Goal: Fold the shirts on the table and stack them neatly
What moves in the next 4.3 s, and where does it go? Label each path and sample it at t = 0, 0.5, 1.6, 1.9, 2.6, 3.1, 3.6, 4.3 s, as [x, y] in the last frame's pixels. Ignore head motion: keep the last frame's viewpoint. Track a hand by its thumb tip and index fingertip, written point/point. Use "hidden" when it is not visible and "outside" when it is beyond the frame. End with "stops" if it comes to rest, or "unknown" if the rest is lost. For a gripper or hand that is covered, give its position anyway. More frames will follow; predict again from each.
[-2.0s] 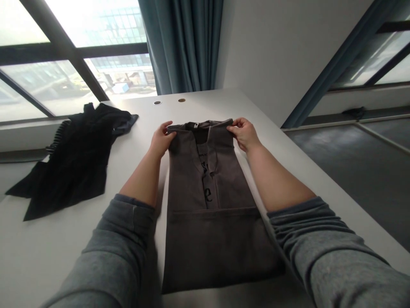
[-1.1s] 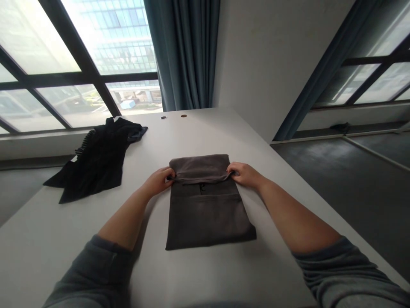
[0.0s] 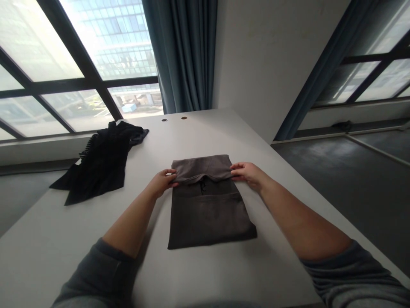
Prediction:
gray-brown shirt: [208, 199] [207, 200] [206, 197] [208, 198] [209, 218] [208, 215] [210, 217] [208, 213]
left hand: [179, 176]/[175, 173] [177, 173]/[174, 173] [180, 171]/[178, 164] [176, 183]/[173, 175] [159, 237]/[177, 233] [201, 247]/[207, 220] [206, 233]/[207, 219] [193, 208]/[188, 192]
right hand: [230, 174]/[230, 170] [229, 176]/[232, 168] [228, 176]/[224, 159] [233, 185]/[235, 161] [251, 209]/[238, 213] [227, 237]/[219, 212] [226, 227]/[221, 208] [221, 207]/[228, 189]

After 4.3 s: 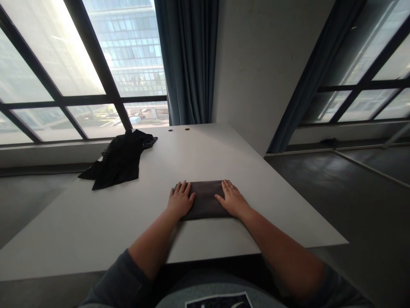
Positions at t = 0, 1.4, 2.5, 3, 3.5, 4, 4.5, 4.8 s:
gray-brown shirt: [206, 199] [207, 198] [212, 149] [221, 147] [230, 145] [233, 141] stops
left hand: [194, 194]/[191, 184] [181, 186]/[177, 177] [179, 182]/[181, 178] [183, 185]/[185, 183] stops
right hand: [216, 195]/[222, 182] [227, 188]/[227, 177] [225, 149]/[228, 144] unknown

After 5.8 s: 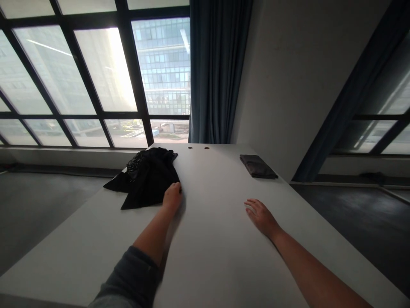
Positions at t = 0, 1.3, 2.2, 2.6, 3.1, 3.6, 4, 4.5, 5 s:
black collared shirt: [154, 181] [212, 255] [216, 259] stops
left hand: [179, 191]/[182, 191] [152, 256]/[153, 257] [211, 212]/[212, 212] [213, 209]/[211, 211] [215, 212]/[213, 212] [211, 210]/[210, 211] [212, 209]/[210, 209] [211, 212]/[209, 212] [210, 215]/[210, 216]
right hand: [247, 209]/[243, 204] [245, 236]/[247, 236] [217, 213]/[216, 213] [215, 212]/[212, 212] [215, 210]/[214, 211] [216, 210]/[213, 209] [216, 210]/[213, 209] [216, 214]/[212, 211] [216, 215]/[212, 213]

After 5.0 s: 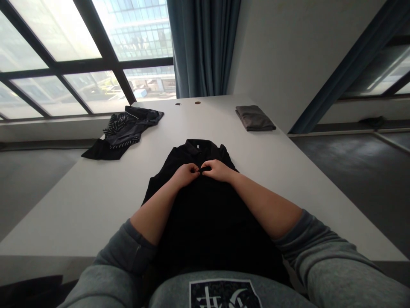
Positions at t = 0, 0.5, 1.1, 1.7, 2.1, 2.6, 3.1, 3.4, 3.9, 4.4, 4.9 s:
left hand: [198, 174]/[198, 174] [198, 173]/[196, 174] [199, 168]/[196, 170] [201, 168]/[198, 169] [201, 171]/[199, 166] [201, 173]/[202, 171] [203, 168]/[204, 169] [204, 166]/[203, 168] stops
right hand: [204, 173]/[200, 171] [204, 172]/[199, 170] [204, 169]/[200, 167] [203, 168]/[201, 167] [204, 167]/[204, 165] [213, 165]/[207, 165] [213, 165]/[207, 166] [210, 164]/[207, 166] [208, 166]/[206, 167] [208, 166]/[205, 166] [208, 164]/[204, 164]

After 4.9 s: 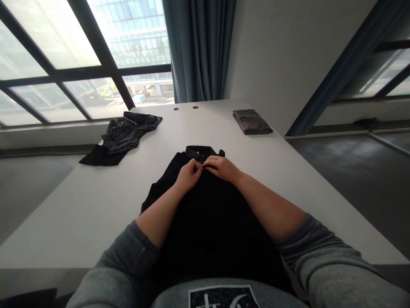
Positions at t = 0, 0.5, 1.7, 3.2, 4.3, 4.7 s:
left hand: [201, 169]/[200, 169] [200, 166]/[199, 167] [199, 163]/[196, 162] [201, 165]/[195, 164] [201, 165]/[198, 167] [201, 166]/[200, 167]

